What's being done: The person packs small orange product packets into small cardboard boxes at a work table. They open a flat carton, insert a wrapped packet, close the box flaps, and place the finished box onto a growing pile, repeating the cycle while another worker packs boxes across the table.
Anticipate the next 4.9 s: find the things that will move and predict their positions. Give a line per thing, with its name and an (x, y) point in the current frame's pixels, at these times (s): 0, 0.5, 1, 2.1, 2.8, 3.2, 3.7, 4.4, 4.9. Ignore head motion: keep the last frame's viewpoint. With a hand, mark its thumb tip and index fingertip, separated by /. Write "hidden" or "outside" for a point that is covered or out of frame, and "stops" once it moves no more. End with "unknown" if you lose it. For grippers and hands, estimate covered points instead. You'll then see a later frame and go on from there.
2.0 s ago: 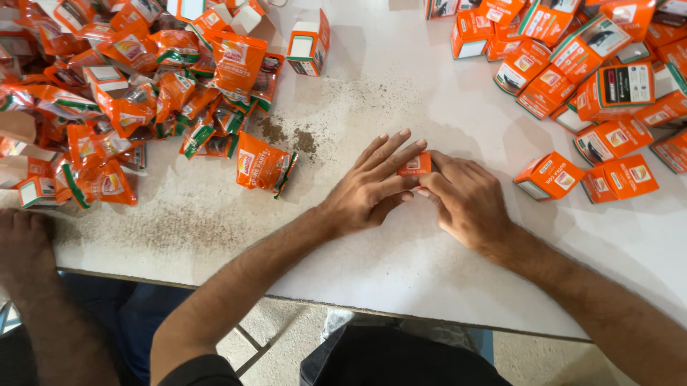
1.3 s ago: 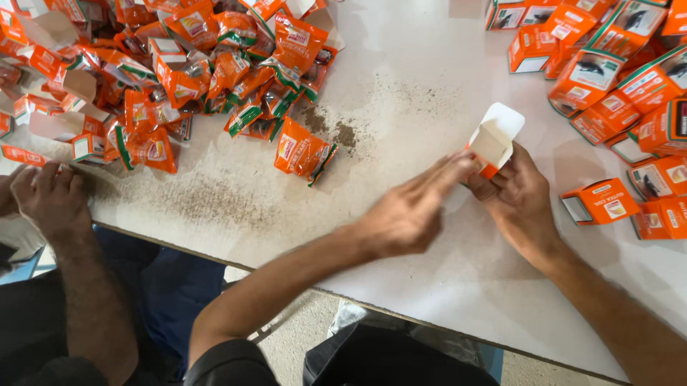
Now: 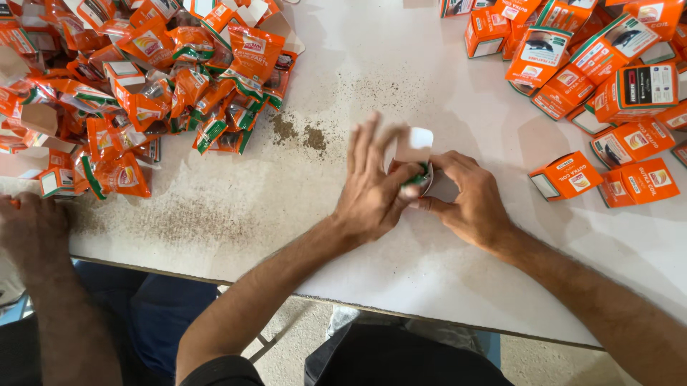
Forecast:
small orange carton: hidden hidden hidden hidden (421, 155) (416, 160) (410, 150) (405, 159) (402, 163)
orange and green packet: (252, 56) (252, 56) (252, 56) (252, 56) (263, 44) (322, 92) (402, 174) (401, 160) hidden
left hand: (418, 187)/(420, 167) (415, 167)/(415, 160) (413, 166)/(414, 152) (240, 28)/(210, 0) (301, 77)/(281, 36) (326, 118)/(310, 84) (408, 189)/(412, 166) (410, 156)/(409, 147) (402, 161)/(404, 156)
right hand: (410, 205)/(423, 164) (415, 199)/(434, 163) (418, 190)/(425, 172) (451, 143)/(488, 99) (423, 177)/(440, 134) (423, 185)/(428, 148) (417, 190)/(417, 148) (413, 190)/(427, 146) (413, 186)/(413, 165)

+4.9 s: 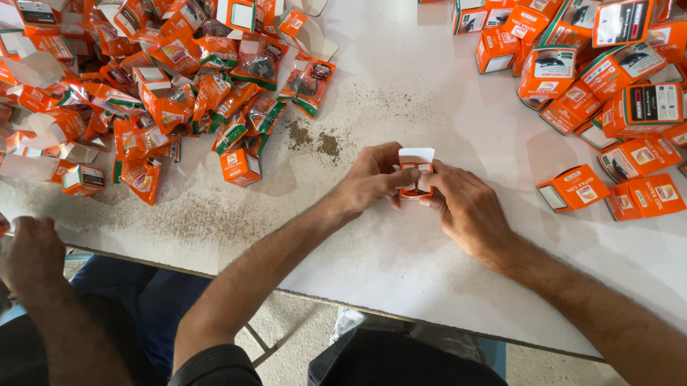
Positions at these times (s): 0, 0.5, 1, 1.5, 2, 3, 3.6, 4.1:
small orange carton: (415, 176) (419, 180) (431, 165) (542, 10) (434, 103) stops
small orange carton: (295, 26) (295, 26) (295, 26) (343, 12) (432, 160) (428, 172) (425, 171) (423, 177)
orange and green packet: (307, 84) (307, 84) (307, 84) (307, 84) (306, 69) (432, 178) (421, 170) hidden
left hand: (415, 173)/(417, 169) (419, 199)/(420, 179) (400, 192)/(410, 170) (354, 37)/(346, 1) (324, 84)/(307, 46) (426, 174)/(428, 164) (419, 168)/(423, 156) (420, 172)/(429, 155)
right hand: (425, 198)/(427, 178) (425, 198)/(442, 169) (450, 179)/(451, 165) (427, 179)/(450, 123) (432, 184)/(444, 138) (424, 203)/(435, 161) (429, 200)/(430, 166) (424, 199)/(436, 176)

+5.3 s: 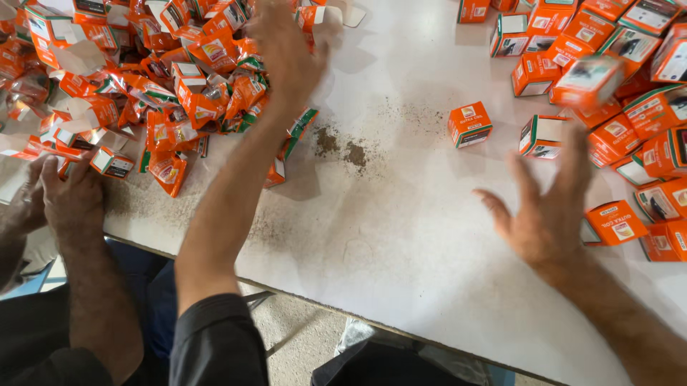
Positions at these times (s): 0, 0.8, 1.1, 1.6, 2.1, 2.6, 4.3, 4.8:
small orange carton: (588, 81) (541, 99) stops
small orange carton: (317, 21) (454, 190) (456, 192) (455, 190) (450, 188) (447, 192) (608, 98) (608, 98)
small orange carton: hidden (317, 27) (317, 27) (317, 27) (317, 27) (317, 27) (345, 14) (452, 197)
orange and green packet: hidden (256, 133) (319, 109) (453, 202) (452, 191) (450, 195) hidden hidden
orange and green packet: hidden hidden hidden (288, 142) (288, 142) (288, 142) hidden (283, 126)
left hand: (330, 41)/(293, 2) (293, 137)/(311, 109) (314, 113)/(330, 90) (439, 216)/(450, 187) (448, 197)/(435, 170) (435, 181)/(449, 186) (375, 25)/outside (308, 150)/(298, 122)
right hand: (481, 187)/(526, 140) (449, 220)/(469, 171) (452, 220)/(467, 178) (452, 224)/(464, 187) (449, 224)/(468, 180) (452, 220)/(459, 197) (446, 215)/(463, 171) (444, 224)/(464, 174)

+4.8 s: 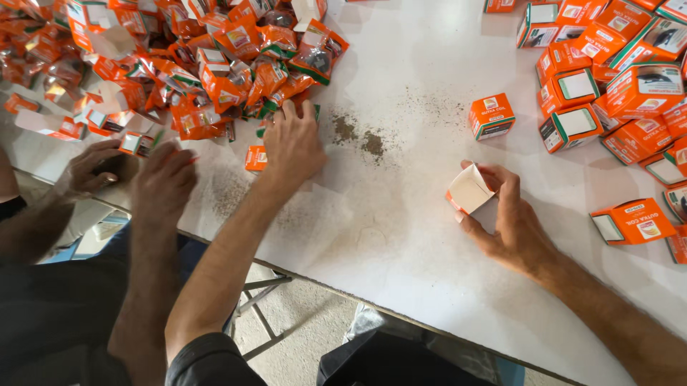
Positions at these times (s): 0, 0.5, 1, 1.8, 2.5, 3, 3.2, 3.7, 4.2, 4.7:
small orange carton: (470, 190) (461, 190) (461, 195) (462, 185) (458, 188) (464, 193) (463, 194) (555, 117) (478, 124) (478, 124)
small orange carton: hidden hidden hidden hidden hidden hidden hidden hidden outside (466, 182)
orange and green packet: (304, 113) (373, 114) (424, 170) (467, 183) (461, 191) hidden hidden hidden hidden hidden
orange and green packet: (270, 127) (347, 115) (394, 115) (394, 115) (394, 115) (394, 115) (394, 115) (394, 115) (394, 115) (403, 118)
left hand: (326, 139)/(318, 110) (374, 153)/(389, 133) (413, 200)/(420, 161) (462, 186)/(449, 150) (449, 180)/(455, 182) (455, 215)/(465, 193) (462, 211)/(459, 198) (401, 130)/(404, 102) (384, 17)/outside (394, 135)/(405, 100)
right hand: (461, 217)/(484, 167) (458, 212)/(468, 172) (460, 219)/(472, 178) (460, 216)/(484, 174) (465, 216)/(465, 187) (466, 216)/(492, 194) (464, 215)/(491, 192) (523, 167)/(552, 142) (470, 200)/(504, 150) (463, 215)/(481, 178)

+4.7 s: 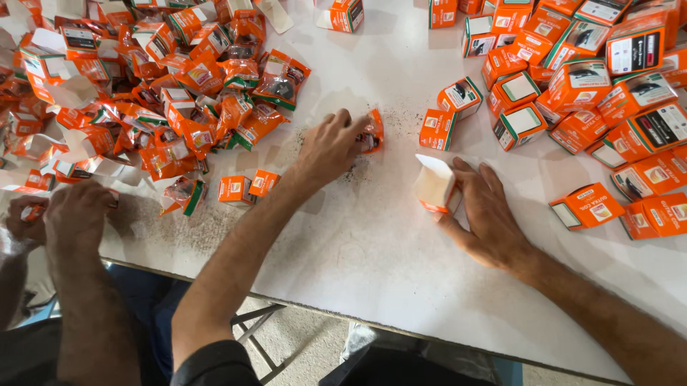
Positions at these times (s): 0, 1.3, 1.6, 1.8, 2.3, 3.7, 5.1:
small orange carton: (436, 186) (434, 195) (430, 193) (431, 194) (433, 198) (604, 73) (604, 73)
small orange carton: (343, 14) (343, 14) hidden hidden hidden (449, 169) (434, 189)
orange and green packet: (367, 132) (438, 196) (429, 196) hidden hidden hidden hidden
orange and green packet: (281, 79) (281, 79) (281, 79) (281, 79) (281, 79) (281, 79) (434, 199)
left hand: (362, 149)/(368, 114) (433, 185)/(424, 182) (412, 185)/(430, 181) (425, 189)/(432, 182) (429, 216)/(430, 201) (353, 111)/(351, 77) (427, 210)/(435, 189)
right hand: (437, 218)/(449, 180) (439, 221)/(449, 181) (445, 221)/(435, 189) (440, 219)/(440, 196) (438, 218)/(450, 190) (442, 203)/(459, 159) (429, 226)/(438, 185)

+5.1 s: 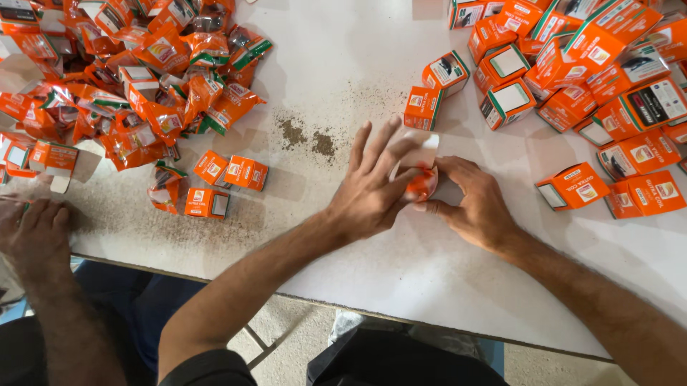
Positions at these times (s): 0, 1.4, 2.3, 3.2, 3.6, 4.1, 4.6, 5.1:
small orange carton: (420, 172) (414, 176) (418, 182) (555, 45) hidden hidden hidden hidden
small orange carton: hidden hidden hidden hidden outside (431, 157) (419, 162) (419, 168)
orange and green packet: (232, 106) (232, 106) (232, 106) (232, 106) (232, 106) (232, 106) (239, 96) (385, 160)
left hand: (412, 194)/(420, 171) (408, 172)/(413, 167) (415, 200)/(420, 187) (340, 119)/(336, 94) outside (429, 169)/(424, 133) (260, 116)/(253, 90) (369, 173)/(380, 147)
right hand: (415, 210)/(424, 166) (419, 196)/(428, 181) (427, 203)/(444, 164) (478, 136)/(524, 86) (417, 206)/(413, 169) (422, 202)/(441, 130) (419, 189)/(429, 147) (421, 194)/(430, 156)

